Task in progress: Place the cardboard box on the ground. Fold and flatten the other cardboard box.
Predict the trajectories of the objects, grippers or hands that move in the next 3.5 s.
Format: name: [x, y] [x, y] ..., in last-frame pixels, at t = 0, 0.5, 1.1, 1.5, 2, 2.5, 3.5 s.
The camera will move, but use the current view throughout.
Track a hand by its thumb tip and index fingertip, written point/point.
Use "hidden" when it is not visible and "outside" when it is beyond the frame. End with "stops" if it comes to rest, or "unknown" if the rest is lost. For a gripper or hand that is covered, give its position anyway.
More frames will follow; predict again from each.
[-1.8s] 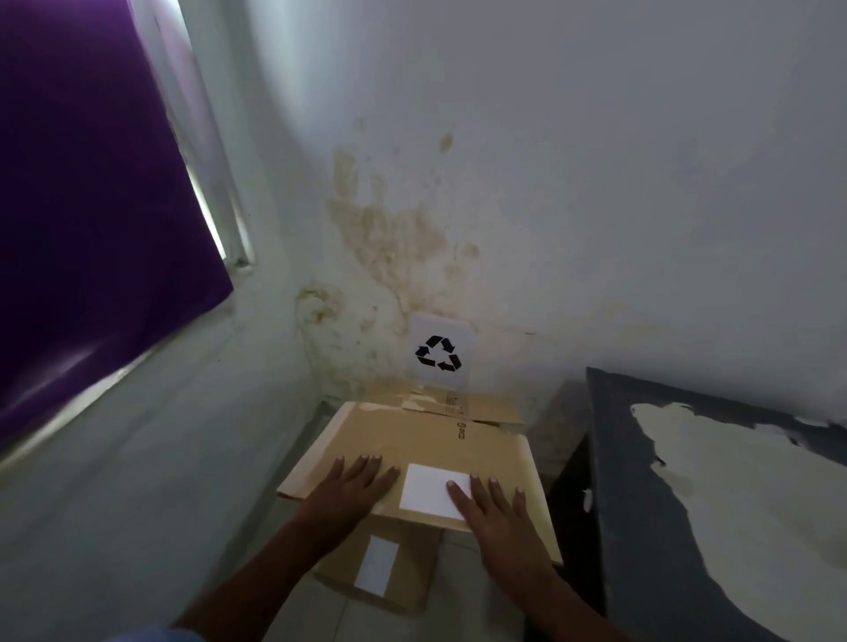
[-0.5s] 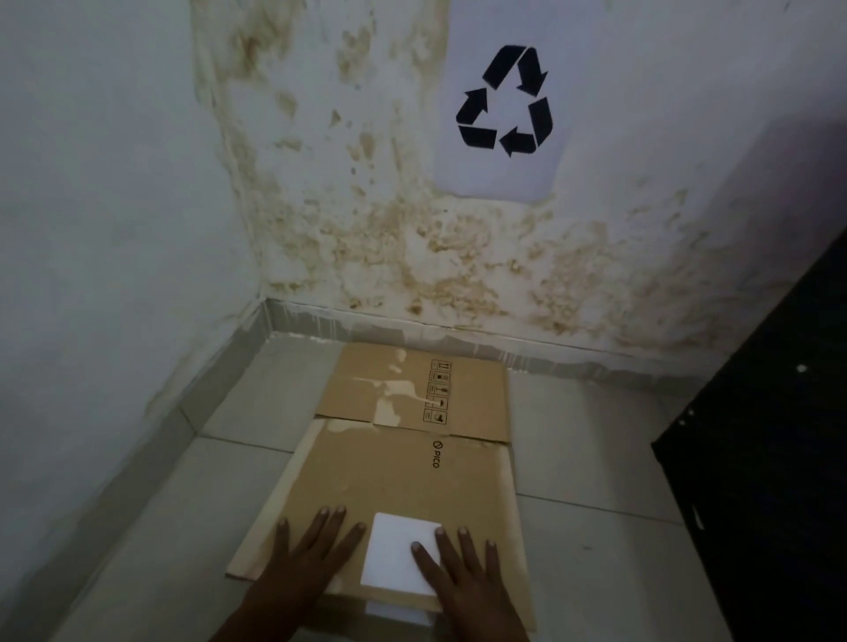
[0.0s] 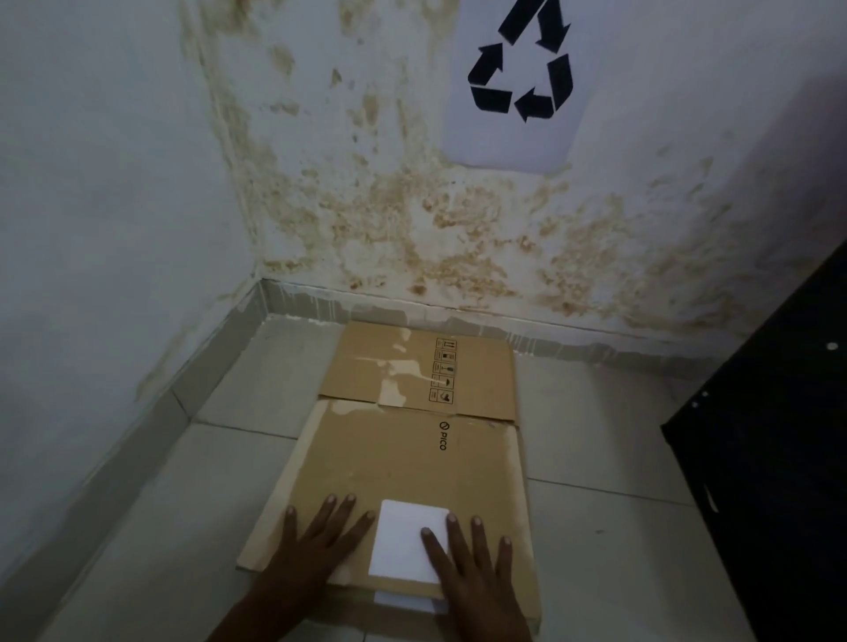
flattened cardboard box with torn patches: [406, 461] [411, 451] [409, 433] [410, 410] [719, 283] stops
left hand: [325, 570]/[353, 499] [350, 590]/[371, 508] [407, 528]/[395, 471] [413, 520]/[400, 456] [397, 523]/[377, 472] [389, 454]/[407, 426] unknown
right hand: [428, 641]/[441, 527] outside/[442, 540] [428, 476]/[453, 426] [419, 450]/[452, 406] [416, 452]/[438, 413] [497, 458]/[486, 431] unknown

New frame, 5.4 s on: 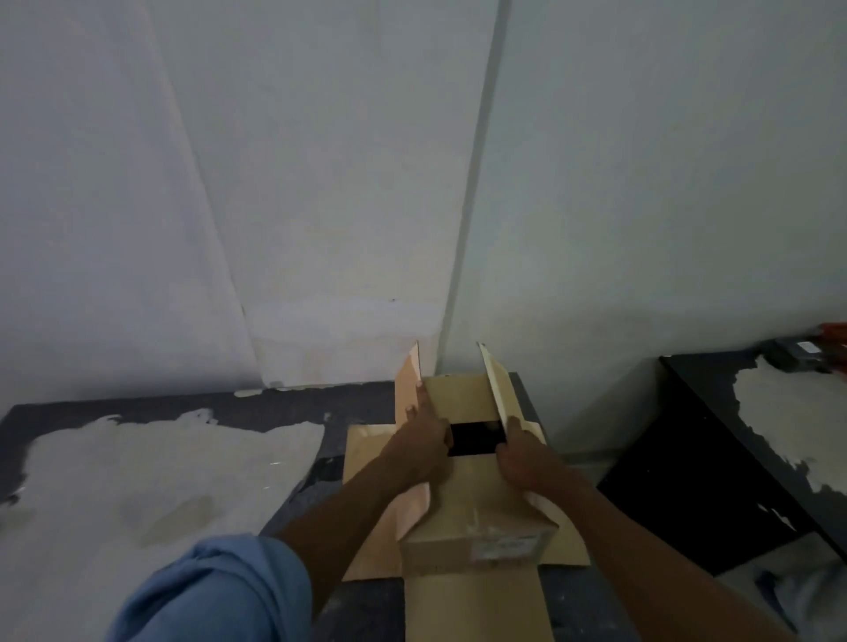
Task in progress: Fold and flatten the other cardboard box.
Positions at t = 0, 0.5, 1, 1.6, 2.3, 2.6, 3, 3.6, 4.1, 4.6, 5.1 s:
cardboard box with long white label: [466, 483] [197, 517] outside outside outside outside outside outside outside outside outside
right hand: [498, 441]/[509, 428] [306, 444]/[320, 427] [168, 486]/[197, 427] [169, 471]/[160, 417] [165, 453]/[176, 413] [190, 451]/[180, 387] [187, 377]/[191, 352] [111, 393]/[113, 399] [106, 415]/[84, 427] [16, 378]/[59, 359] outside/[20, 491]

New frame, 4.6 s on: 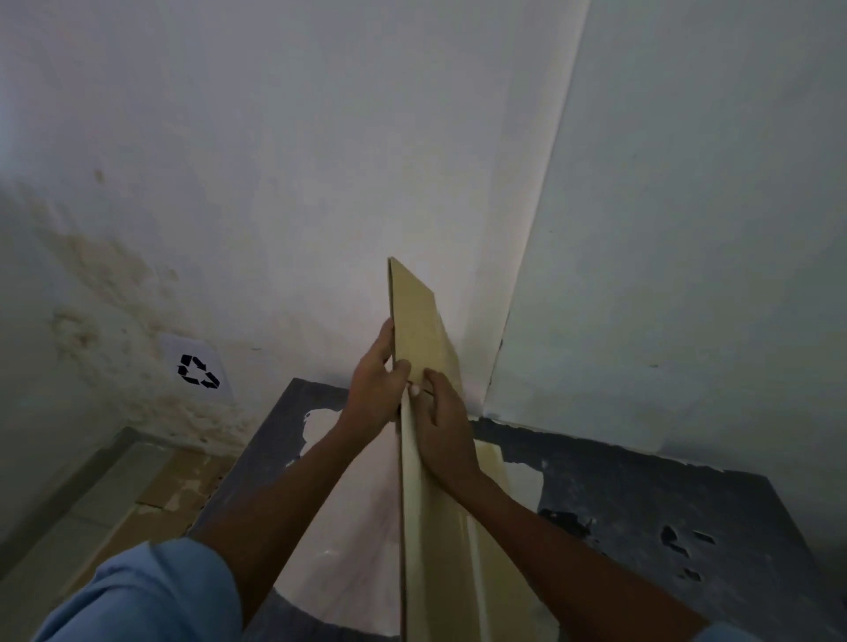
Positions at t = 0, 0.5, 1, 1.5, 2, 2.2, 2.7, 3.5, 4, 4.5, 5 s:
cardboard box with long white label: [437, 470] [373, 509] [339, 538] [341, 533] [341, 525] [342, 523] [342, 527] [345, 539] [338, 549] [325, 567] [257, 554]
left hand: [400, 358]/[396, 316] [268, 437]/[258, 405] [291, 521]/[301, 489] [332, 571]/[319, 541] [338, 551]/[331, 513] [340, 545]/[334, 500] [340, 532]/[333, 488] [339, 530]/[332, 491] outside outside outside/[218, 572]
right hand: [416, 388]/[421, 372] [319, 504]/[346, 468] [339, 571]/[358, 535] [357, 516]/[374, 484] [349, 459]/[368, 433] [347, 454]/[364, 427] [336, 451]/[346, 426] [365, 625]/[383, 582] [359, 626]/[380, 577] outside [340, 634]/[302, 570]

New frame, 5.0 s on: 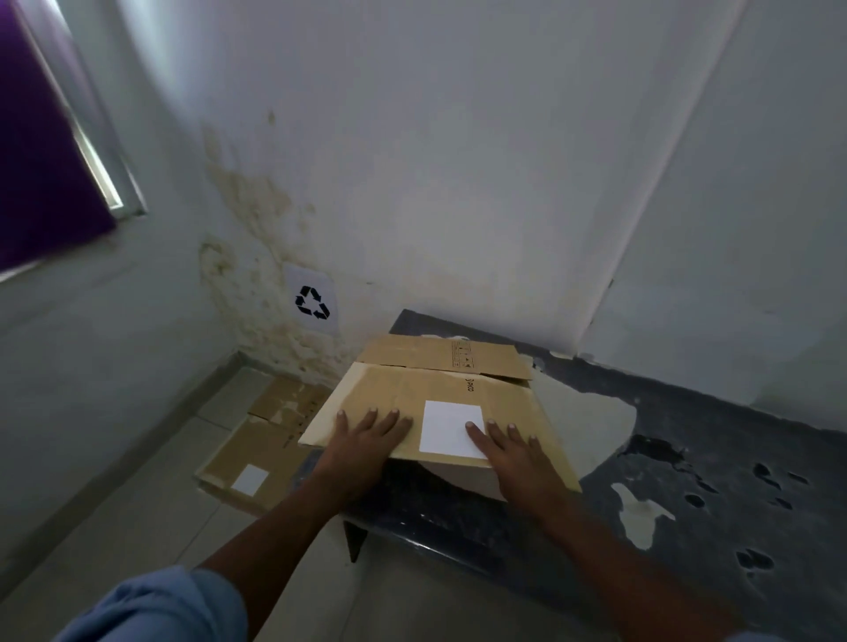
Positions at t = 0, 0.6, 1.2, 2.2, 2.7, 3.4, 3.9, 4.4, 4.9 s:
cardboard box with long white label: [437, 401] [203, 348] [180, 339] [243, 424] [260, 443] [252, 438] [258, 439] [261, 439] [268, 439]
left hand: [385, 454]/[408, 409] [138, 386]/[183, 351] [136, 370]/[165, 344] [211, 431]/[226, 426] [214, 463]/[224, 470] [220, 475]/[241, 459] [236, 481]/[253, 459] [240, 437]/[234, 421] [244, 438]/[236, 425]
right hand: [501, 466]/[474, 415] [266, 405]/[244, 358] [221, 380]/[206, 348] [235, 459]/[248, 436] [234, 503]/[255, 484] [256, 476]/[266, 471] [275, 471]/[302, 463] [282, 455]/[310, 451] [289, 460]/[313, 460]

